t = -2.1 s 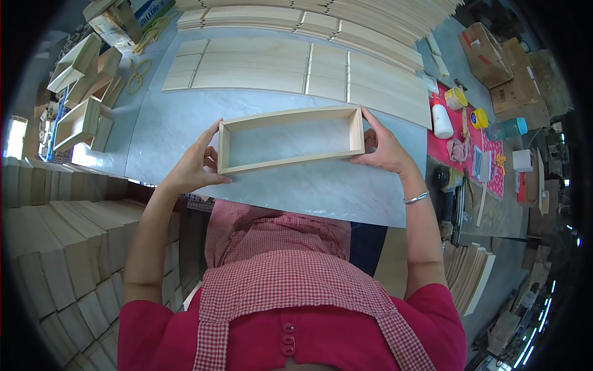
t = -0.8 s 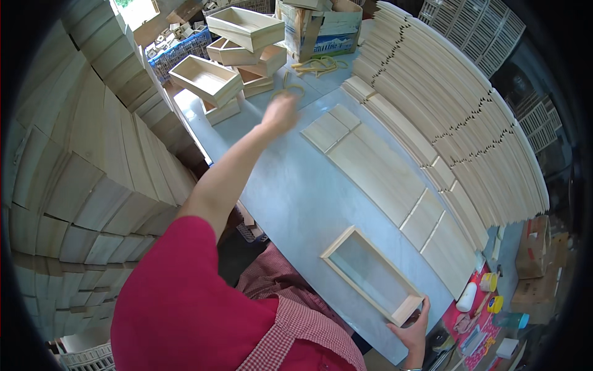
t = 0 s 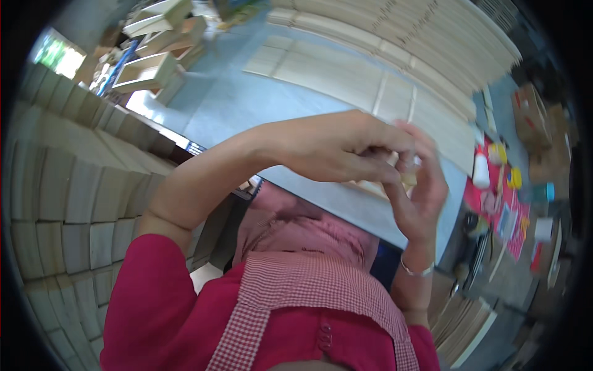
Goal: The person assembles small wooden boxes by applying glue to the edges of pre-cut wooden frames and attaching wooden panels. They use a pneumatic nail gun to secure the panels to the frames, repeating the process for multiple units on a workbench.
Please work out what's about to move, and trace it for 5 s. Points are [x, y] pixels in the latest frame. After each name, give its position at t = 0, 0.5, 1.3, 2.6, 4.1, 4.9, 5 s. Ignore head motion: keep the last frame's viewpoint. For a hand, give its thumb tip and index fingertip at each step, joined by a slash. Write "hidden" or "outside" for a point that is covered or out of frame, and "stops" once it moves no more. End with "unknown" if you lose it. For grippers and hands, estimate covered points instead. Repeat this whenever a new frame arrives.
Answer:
rectangular wooden box frame: [371, 186] [371, 186] [365, 167] stops
yellow rubber band: [407, 174] [387, 189] [363, 184] hidden hidden hidden hidden
white glue bottle with red nozzle: [481, 170] [481, 170] [481, 170] [481, 169] [359, 151] [415, 171] [426, 180]
left hand: [393, 174]/[391, 170] [297, 162]/[294, 145] [300, 143]/[303, 140] [288, 155]/[288, 158] [331, 205]/[316, 218] stops
right hand: [383, 170]/[402, 139] [422, 213]/[435, 220] [425, 202]/[428, 194] [476, 171]/[489, 178] [362, 153]/[384, 139] [418, 171]/[437, 167] [428, 180]/[447, 177]

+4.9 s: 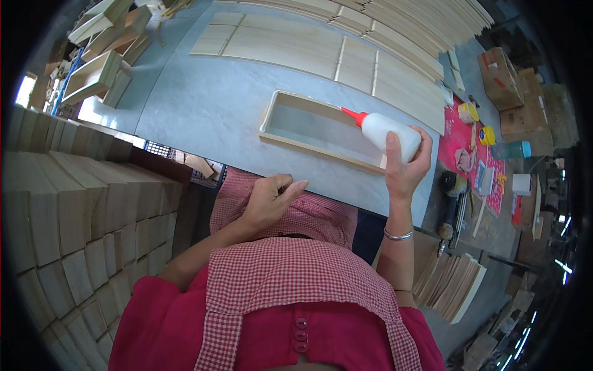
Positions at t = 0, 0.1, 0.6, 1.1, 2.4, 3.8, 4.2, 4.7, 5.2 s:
white glue bottle with red nozzle: [387, 134] [400, 142] [433, 167] [431, 198] [387, 185] [450, 118] [456, 130] stops
stack of thin wooden panels: [449, 285] [449, 285] [449, 285] [449, 285] [449, 285] [449, 285] [449, 285] [449, 285] [442, 274]
left hand: [303, 182]/[284, 198] [304, 183]/[285, 198] [308, 185]/[289, 201] [309, 186]/[288, 201] [310, 206]/[311, 200] [298, 204]/[302, 199] [295, 186]/[302, 183] [323, 192]/[326, 184] [400, 214]/[419, 209]
right hand: [390, 134]/[410, 128] [402, 142]/[421, 136] [435, 166]/[449, 165] [434, 198]/[450, 193] [390, 187]/[411, 177] [446, 122]/[458, 125] [424, 295]/[418, 294] [412, 304]/[414, 313] [400, 289]/[405, 296]

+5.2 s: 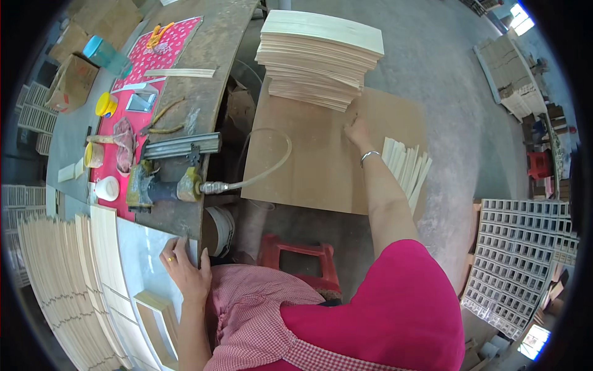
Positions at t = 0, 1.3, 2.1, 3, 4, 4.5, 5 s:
stack of thin wooden panels: [315, 67] [316, 75] [313, 79] [304, 95] [302, 81] stops
thin rectangular wooden panel: [322, 31] [330, 43] [326, 43] [308, 67] [304, 46] [304, 46] [297, 33]
left hand: [202, 253]/[185, 239] [202, 256]/[185, 240] [204, 256]/[188, 239] [206, 254]/[190, 237] [211, 249]/[194, 232] [211, 250]/[193, 234] [207, 269]/[184, 255]
right hand: [347, 124]/[357, 111] [317, 128]/[342, 114] [298, 123]/[332, 117] [284, 143]/[316, 141] [287, 190]/[273, 167] [303, 167]/[306, 167] [291, 59]/[320, 54]

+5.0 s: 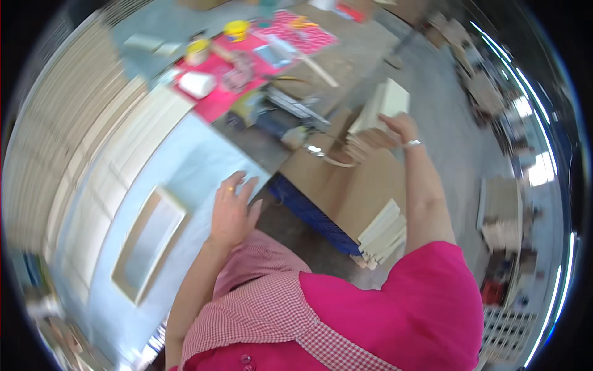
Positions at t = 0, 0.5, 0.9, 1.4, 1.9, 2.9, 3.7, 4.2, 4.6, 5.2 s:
thin rectangular wooden panel: [394, 104] [189, 101] [139, 253] [142, 251] [146, 248] [147, 241] [149, 240] [151, 241] [147, 245] [156, 237]
yellow pneumatic nail gun: [269, 119] [269, 119] [269, 119] [269, 119] [269, 119] [263, 113] [211, 168] [190, 183] [187, 184] [184, 203]
left hand: [260, 204]/[257, 179] [147, 309]/[135, 310] [144, 297]/[135, 295] [142, 302]/[137, 301] [141, 304]/[138, 304] [153, 278]/[130, 272] [173, 226]/[152, 214] [174, 224]/[153, 214] [173, 232]/[148, 219] [165, 268]/[143, 259]
right hand: [381, 116]/[394, 124] [255, 143]/[230, 100] [183, 221]/[140, 214] [184, 218]/[145, 212] [180, 202]/[161, 188] [275, 126]/[279, 101] [224, 182]/[225, 152] [205, 198]/[214, 171] [207, 201]/[215, 181] [205, 216]/[210, 191]

